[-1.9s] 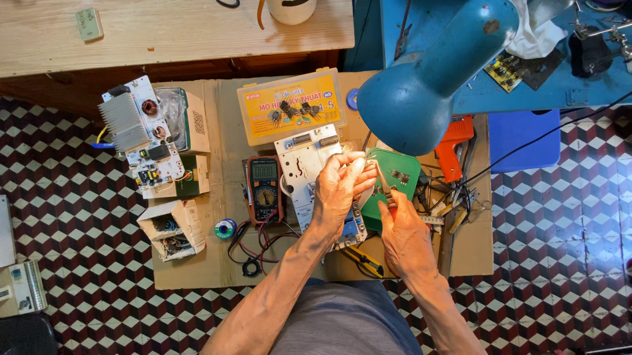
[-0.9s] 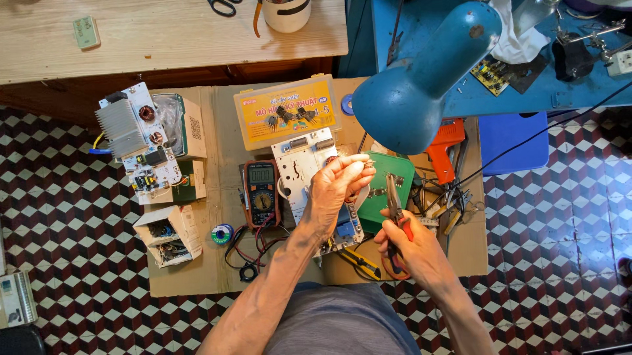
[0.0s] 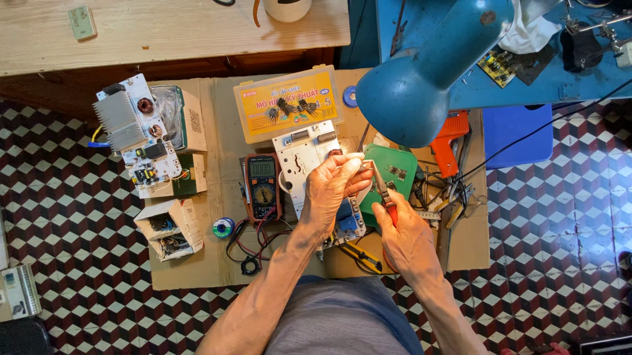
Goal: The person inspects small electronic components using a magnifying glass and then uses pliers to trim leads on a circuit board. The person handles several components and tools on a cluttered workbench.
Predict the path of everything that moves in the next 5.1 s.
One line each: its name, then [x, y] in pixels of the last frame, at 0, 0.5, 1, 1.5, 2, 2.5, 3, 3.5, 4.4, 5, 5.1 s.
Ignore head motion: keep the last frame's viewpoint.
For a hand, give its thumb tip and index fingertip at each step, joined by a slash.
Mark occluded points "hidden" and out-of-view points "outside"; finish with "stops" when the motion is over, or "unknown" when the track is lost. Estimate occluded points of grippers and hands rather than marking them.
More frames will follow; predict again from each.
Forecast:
red-handled needle-nose pliers: [388, 202] [397, 206] [394, 213] [402, 209] [391, 210] [381, 210] [381, 208] [381, 208] [384, 211] stops
small black transistor with metal leads: [365, 164] [364, 166] [362, 171] [362, 172] [356, 172] [352, 171] [350, 171] [359, 169] [360, 171] stops
left hand: [354, 163]/[361, 158] [357, 167]/[364, 161] [362, 175]/[368, 166] [358, 172]/[368, 169] [349, 170]/[363, 167] [356, 177]/[356, 151] [356, 179]/[355, 159] [353, 172]/[360, 160] [354, 175]/[363, 162] [361, 181]/[362, 161] [360, 184]/[359, 159]
right hand: [377, 205]/[382, 189] [387, 213]/[386, 210] [394, 219]/[383, 225] [401, 215]/[388, 217] [385, 215]/[378, 227] [374, 215]/[368, 211] [370, 214]/[373, 201] [369, 213]/[367, 208] [372, 216]/[369, 221] [381, 219]/[369, 225] [385, 218]/[372, 224]

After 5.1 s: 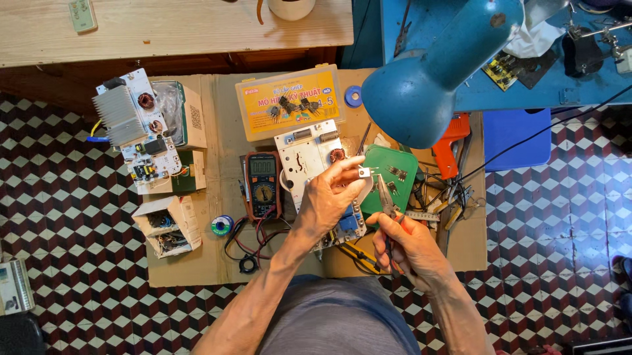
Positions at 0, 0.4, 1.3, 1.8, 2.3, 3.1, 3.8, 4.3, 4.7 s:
red-handled needle-nose pliers: [389, 214] [387, 215] [379, 215] [379, 215] [379, 215] [379, 214] [410, 239] [422, 225] [426, 237]
small black transistor with metal leads: [365, 173] [364, 171] [361, 178] [361, 178] [361, 178] [361, 177] [370, 181] [347, 214] [373, 217]
left hand: [364, 183]/[363, 159] [359, 177]/[362, 164] [354, 176]/[363, 174] [353, 178]/[359, 171] [354, 179]/[359, 172] [355, 179]/[360, 171] [361, 183]/[370, 180] [337, 217]/[348, 205] [373, 225]/[373, 208]
right hand: [387, 217]/[373, 223] [388, 222]/[370, 221] [378, 219]/[364, 225] [380, 218]/[365, 224] [380, 218]/[363, 225] [379, 214]/[365, 226] [410, 242]/[402, 253] [423, 218]/[435, 211] [417, 208]/[415, 201]

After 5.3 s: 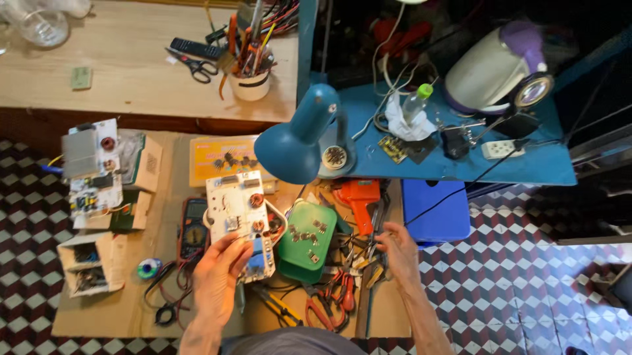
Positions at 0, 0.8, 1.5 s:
left hand: [237, 243]/[236, 234] [207, 241]/[211, 229] [140, 286]/[149, 282]
right hand: [386, 230]/[384, 226] [334, 254]/[329, 264] [263, 307]/[264, 298]

